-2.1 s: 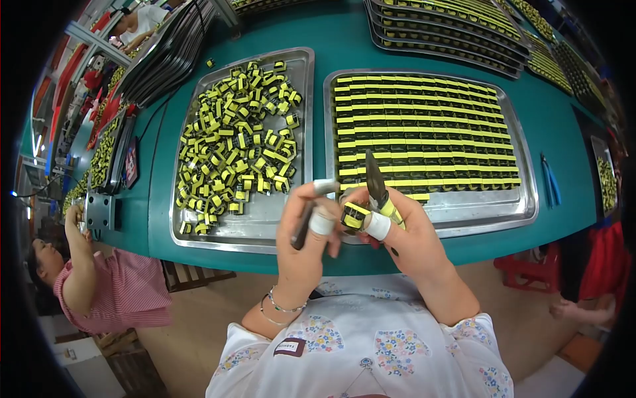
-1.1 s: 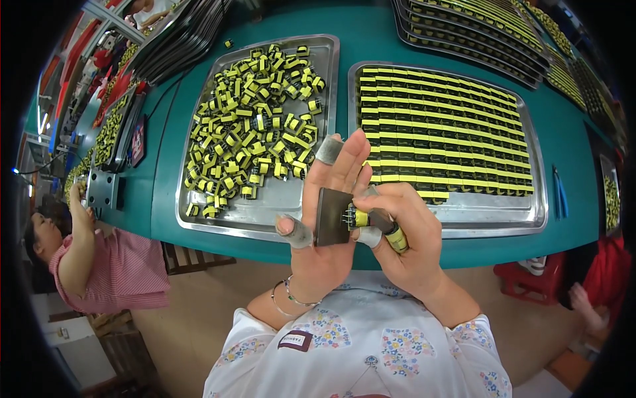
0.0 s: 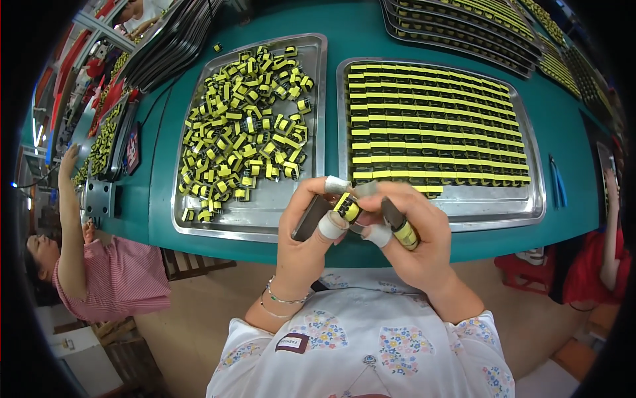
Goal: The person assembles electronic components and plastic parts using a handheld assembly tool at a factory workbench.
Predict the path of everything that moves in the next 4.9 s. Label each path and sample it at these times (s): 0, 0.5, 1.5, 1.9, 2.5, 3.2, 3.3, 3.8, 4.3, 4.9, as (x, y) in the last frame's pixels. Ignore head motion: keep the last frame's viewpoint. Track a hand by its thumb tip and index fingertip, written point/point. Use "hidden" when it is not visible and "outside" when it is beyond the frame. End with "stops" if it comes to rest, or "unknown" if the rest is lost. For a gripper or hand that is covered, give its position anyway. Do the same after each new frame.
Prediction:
pliers with yellow-green taped handles: (399, 223) (400, 210) (404, 224) (410, 216) (395, 220) (386, 223) (393, 220) (371, 224) (365, 234) (371, 231)
dark square metal plate: (310, 219) (304, 226) (322, 233) (317, 224) (314, 221) (320, 217) (309, 220) (315, 213) (323, 220) (329, 222)
small yellow and black transformer: (347, 208) (346, 208) (361, 224) (353, 215) (349, 212) (357, 203) (363, 209) (339, 216) (339, 216) (339, 223)
left hand: (341, 216)/(338, 183) (332, 206)/(351, 187) (354, 229)/(365, 212) (350, 221)/(359, 203) (347, 214)/(352, 195) (345, 216)/(350, 189) (326, 205)/(341, 183) (235, 208)/(313, 137) (255, 238)/(317, 141) (273, 217)/(334, 149)
right hand: (366, 229)/(371, 200) (415, 216)/(402, 194) (427, 220)/(415, 203) (430, 213)/(418, 194) (409, 224)/(396, 206) (377, 225)/(377, 195) (377, 227)/(375, 194) (358, 234)/(346, 203) (367, 234)/(347, 209) (358, 241)/(347, 211)

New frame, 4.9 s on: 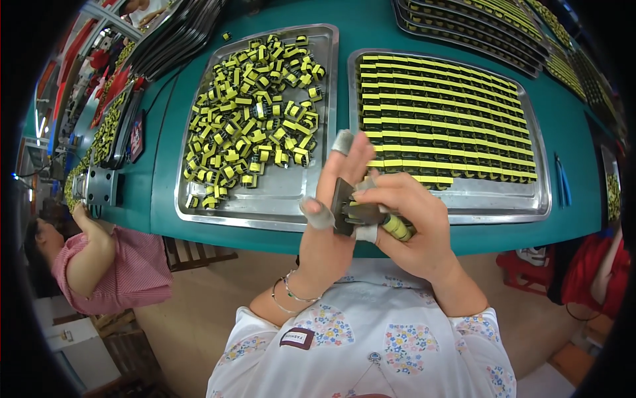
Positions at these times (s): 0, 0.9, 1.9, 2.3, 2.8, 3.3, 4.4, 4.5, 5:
pliers with yellow-green taped handles: (384, 219) (476, 233) (439, 215) (408, 202) (411, 207) (414, 202) (409, 209) (405, 207) (426, 200)
dark square metal plate: (343, 207) (309, 201) (309, 191) (320, 198) (325, 201) (326, 198) (329, 206) (326, 207) (347, 203)
small yellow and black transformer: (352, 210) (453, 214) hidden hidden hidden hidden (460, 184) stops
small yellow and black transformer: (301, 156) hidden (347, 182) (361, 190) (367, 198) (368, 191) (365, 191) (361, 190) (401, 204)
left hand: (287, 198)/(348, 135) (311, 182)/(321, 150) (344, 191)/(348, 158) (351, 193)/(360, 166) (353, 202)/(364, 179) (366, 200)/(367, 172) (373, 204)/(358, 176) (369, 202)/(351, 172) (373, 194)/(373, 174)
right hand: (370, 230)/(361, 198) (452, 225)/(464, 206) (427, 222)/(433, 197) (410, 212)/(409, 186) (418, 212)/(411, 190) (414, 210)/(413, 188) (413, 216)/(414, 195) (411, 216)/(411, 194) (401, 224)/(391, 190)

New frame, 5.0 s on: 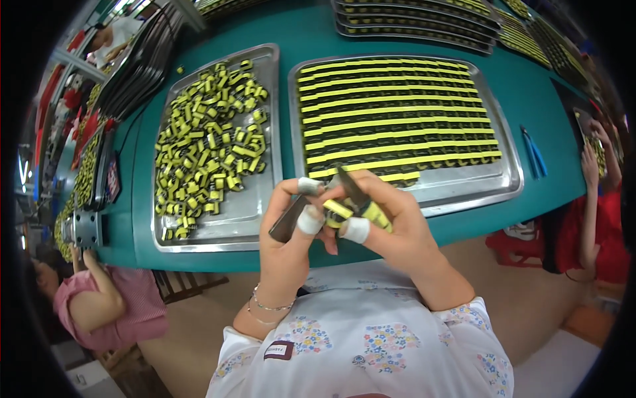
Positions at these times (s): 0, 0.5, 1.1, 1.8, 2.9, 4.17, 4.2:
pliers with yellow-green taped handles: (364, 203) (346, 218) (337, 229) (343, 230) (338, 269) (432, 183) (432, 181)
dark square metal plate: (288, 219) (278, 215) (285, 219) (293, 225) (315, 218) (238, 191) (238, 193)
small yellow and black transformer: (337, 212) (311, 214) (309, 218) (310, 225) hidden hidden hidden
left hand: (308, 206)/(311, 186) (203, 218)/(280, 145) (227, 229)/(278, 147) (251, 231)/(290, 150) (301, 224)/(330, 177) (244, 186)/(244, 163) (245, 189)/(245, 167)
right hand: (342, 231)/(327, 199) (320, 225)/(311, 200) (336, 232)/(310, 208) (335, 232)/(314, 212) (340, 252)/(320, 242) (439, 192)/(432, 168) (438, 192)/(430, 169)

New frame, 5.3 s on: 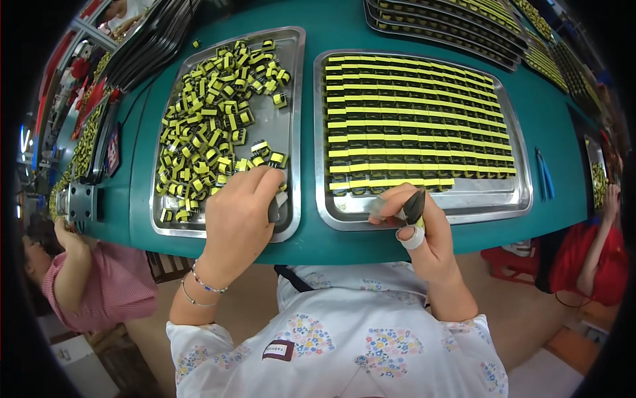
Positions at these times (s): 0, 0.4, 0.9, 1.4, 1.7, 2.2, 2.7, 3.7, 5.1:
pliers with yellow-green taped handles: (414, 211) (397, 226) (384, 224) (388, 217) (386, 217) (385, 218) (385, 215) (408, 207) (367, 226)
dark square metal plate: (273, 210) (263, 214) (297, 218) (296, 213) (299, 217) (297, 220) (299, 222) (298, 210) (320, 213)
small yellow and black transformer: hidden (303, 193) (343, 201) (337, 202) (337, 203) (336, 204) (339, 203) (344, 198) (334, 216)
left hand: (266, 202)/(278, 178) (301, 208)/(294, 169) (334, 218)/(331, 174) (335, 213)/(328, 177) (344, 220)/(326, 184) (342, 219)/(321, 186) (348, 220)/(323, 188) (347, 214)/(325, 177) (244, 227)/(311, 127)
right hand: (396, 234)/(385, 212) (374, 240)/(376, 215) (379, 234)/(383, 210) (378, 229)/(386, 202) (377, 226)/(385, 202) (383, 228)/(385, 208) (380, 226)/(385, 206) (382, 224)/(387, 192) (358, 225)/(343, 202)

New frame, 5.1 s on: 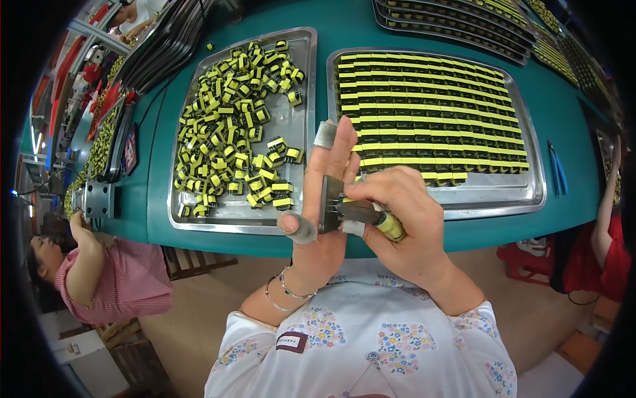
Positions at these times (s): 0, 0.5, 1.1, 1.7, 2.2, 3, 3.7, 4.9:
pliers with yellow-green taped handles: (379, 218) (379, 218) (382, 265) (393, 265) (504, 202) (483, 185) (403, 209) (400, 202)
dark square metal plate: (331, 204) (337, 203) (355, 213) (373, 222) (291, 179) (303, 199) (312, 203) (314, 206)
small yellow and black transformer: (345, 207) (346, 208) hidden hidden (487, 182) (481, 180) (476, 178) (476, 178)
small yellow and black transformer: (295, 155) (295, 155) (295, 155) (295, 155) (313, 168) (349, 194) stops
left hand: (256, 216)/(322, 123) (288, 203)/(344, 128) (374, 207)/(390, 179) (394, 213)/(411, 187) (282, 170)/(303, 145) (329, 202)/(341, 169) (340, 199)/(351, 176) (346, 200)/(346, 176)
right hand: (370, 218)/(354, 194) (367, 222)/(355, 199) (378, 242)/(365, 230) (389, 247)/(382, 230) (490, 201)/(496, 178) (483, 190)/(485, 173) (403, 218)/(399, 195) (390, 212)/(399, 191)

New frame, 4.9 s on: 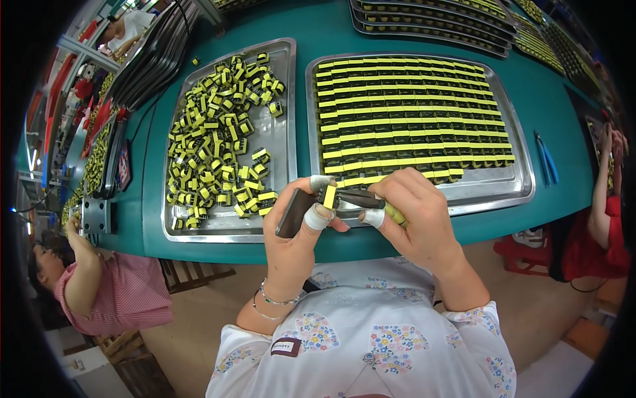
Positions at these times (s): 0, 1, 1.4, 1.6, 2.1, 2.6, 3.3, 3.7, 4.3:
pliers with yellow-green taped handles: (381, 204) (383, 202) (382, 210) (383, 212) (387, 208) (383, 210) (383, 215) (399, 197) (392, 202)
dark square metal plate: (295, 213) (296, 212) (301, 211) (302, 210) (299, 210) (301, 212) (309, 217) (306, 217) (298, 203)
small yellow and black transformer: (330, 197) (332, 199) (336, 202) (338, 202) (331, 199) (333, 193) (334, 195) (346, 207) (353, 210)
left hand: (324, 205)/(326, 182) (314, 194)/(336, 179) (316, 197)/(339, 185) (320, 200)/(342, 186) (315, 196)/(336, 185) (329, 201)/(331, 182) (336, 205)/(330, 183) (326, 196)/(342, 174) (238, 192)/(303, 150)
right hand: (372, 214)/(379, 193) (376, 215)/(379, 192) (391, 217)/(381, 198) (392, 217)/(382, 200) (387, 217)/(384, 197) (383, 218)/(381, 196) (386, 221)/(382, 201) (373, 210)/(369, 189) (353, 223)/(356, 192)

